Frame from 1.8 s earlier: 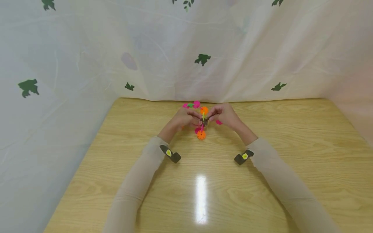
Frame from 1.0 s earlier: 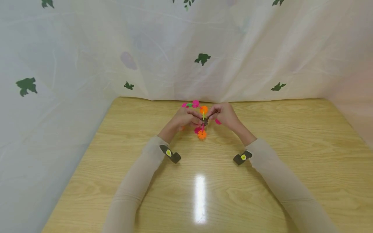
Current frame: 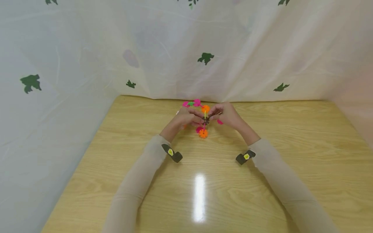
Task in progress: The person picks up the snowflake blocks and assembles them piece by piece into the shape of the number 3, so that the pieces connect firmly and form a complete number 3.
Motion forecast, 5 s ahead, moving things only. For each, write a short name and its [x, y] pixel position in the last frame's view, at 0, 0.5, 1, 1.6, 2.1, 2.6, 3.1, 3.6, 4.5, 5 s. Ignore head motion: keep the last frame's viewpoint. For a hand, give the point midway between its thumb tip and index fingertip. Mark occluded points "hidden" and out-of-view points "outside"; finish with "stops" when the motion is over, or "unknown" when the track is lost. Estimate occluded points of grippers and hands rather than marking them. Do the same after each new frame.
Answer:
pink snowflake block: [220, 122] [220, 122] [221, 120] [220, 123] [220, 122] [216, 118] [215, 114] [212, 113] stops
right hand: [210, 116] [216, 115] [219, 120] [219, 124] [219, 124] [214, 116] [213, 114] [213, 112] [214, 107] [213, 109]

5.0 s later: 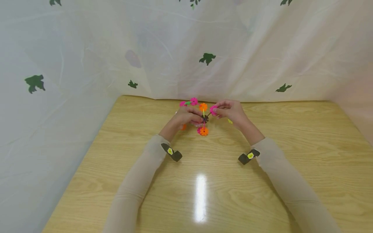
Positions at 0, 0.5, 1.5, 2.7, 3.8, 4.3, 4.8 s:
multicolored snowflake block assembly: [202, 113] [203, 112] [202, 111] [201, 113] [195, 123] [192, 122] [187, 121]
brown snowflake block: [209, 115] [209, 114] [208, 114] [209, 115] [205, 124] [202, 123] [197, 122]
pink snowflake block: [214, 111] [214, 112] [213, 110] [212, 110] [205, 118] [203, 116] [198, 115]
left hand: [204, 117] [204, 116] [203, 115] [200, 123] [204, 116] [201, 115] [196, 114]
right hand: [214, 109] [215, 109] [213, 107] [213, 108] [207, 116] [210, 113] [204, 127]

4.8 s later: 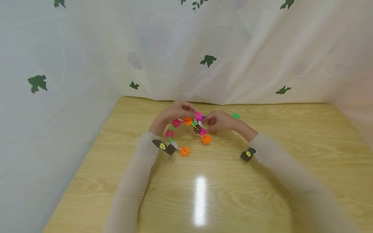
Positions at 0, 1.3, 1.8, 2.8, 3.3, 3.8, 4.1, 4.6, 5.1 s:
pink snowflake block: [203, 132] [202, 131] [204, 132] [205, 131] [206, 131] [206, 130] [207, 130] [209, 128] [210, 118]
right hand: [205, 128] [202, 129] [205, 130] [205, 132] [206, 132] [205, 132] [206, 132] [207, 129] [208, 117]

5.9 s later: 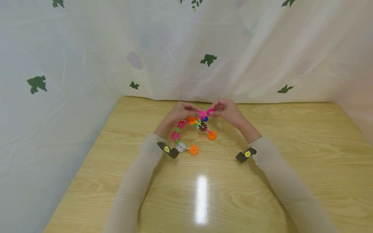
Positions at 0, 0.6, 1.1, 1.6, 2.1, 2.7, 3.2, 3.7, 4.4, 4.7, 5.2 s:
multicolored snowflake block assembly: [192, 121] [194, 122] [194, 123] [195, 124] [194, 124] [195, 123] [194, 124] [191, 123] [184, 118] stops
brown snowflake block: [202, 121] [203, 123] [204, 124] [205, 124] [204, 125] [205, 125] [203, 126] [201, 124] [195, 118] stops
pink snowflake block: [202, 115] [203, 116] [204, 118] [205, 118] [205, 118] [205, 118] [205, 119] [201, 118] [195, 112] stops
left hand: [200, 114] [202, 115] [203, 116] [203, 116] [204, 117] [204, 117] [203, 118] [201, 116] [194, 111] stops
right hand: [210, 111] [210, 111] [210, 112] [210, 113] [209, 113] [210, 113] [208, 115] [209, 111] [205, 123] stops

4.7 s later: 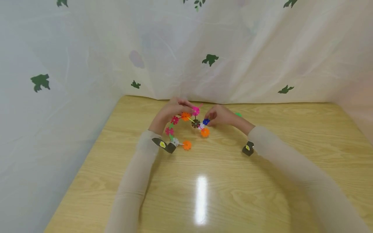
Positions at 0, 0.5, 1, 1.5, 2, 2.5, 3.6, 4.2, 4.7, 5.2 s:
multicolored snowflake block assembly: [185, 117] [187, 118] [192, 118] [194, 118] [194, 119] [194, 119] [196, 120] [196, 119] [190, 118] [188, 118]
brown snowflake block: [195, 117] [197, 118] [203, 119] [204, 119] [204, 120] [204, 120] [205, 121] [205, 120] [200, 120] [198, 118]
pink snowflake block: [195, 111] [197, 112] [204, 113] [205, 113] [205, 113] [205, 114] [206, 115] [206, 114] [200, 113] [198, 112]
blue snowflake block: [206, 122] [207, 122] [214, 110] [217, 104] [215, 105] [214, 106] [216, 106] [214, 106] [209, 105] [207, 104]
left hand: [195, 109] [197, 111] [203, 111] [205, 111] [205, 112] [205, 112] [206, 114] [205, 113] [201, 112] [199, 110]
right hand: [207, 122] [208, 121] [214, 107] [218, 102] [217, 103] [216, 105] [217, 105] [215, 104] [211, 106] [209, 121]

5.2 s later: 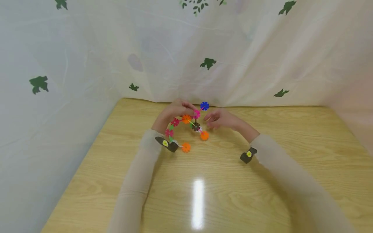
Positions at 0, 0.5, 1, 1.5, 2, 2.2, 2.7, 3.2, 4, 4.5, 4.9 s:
white snowflake block: [200, 129] [200, 129] [199, 129] [200, 128] [200, 129] [200, 129] [200, 126] [201, 127] [206, 119] [211, 109] [212, 107]
right hand: [207, 123] [200, 128] [200, 127] [201, 125] [200, 124] [202, 124] [199, 125] [202, 127] [204, 119] [210, 109] [212, 106]

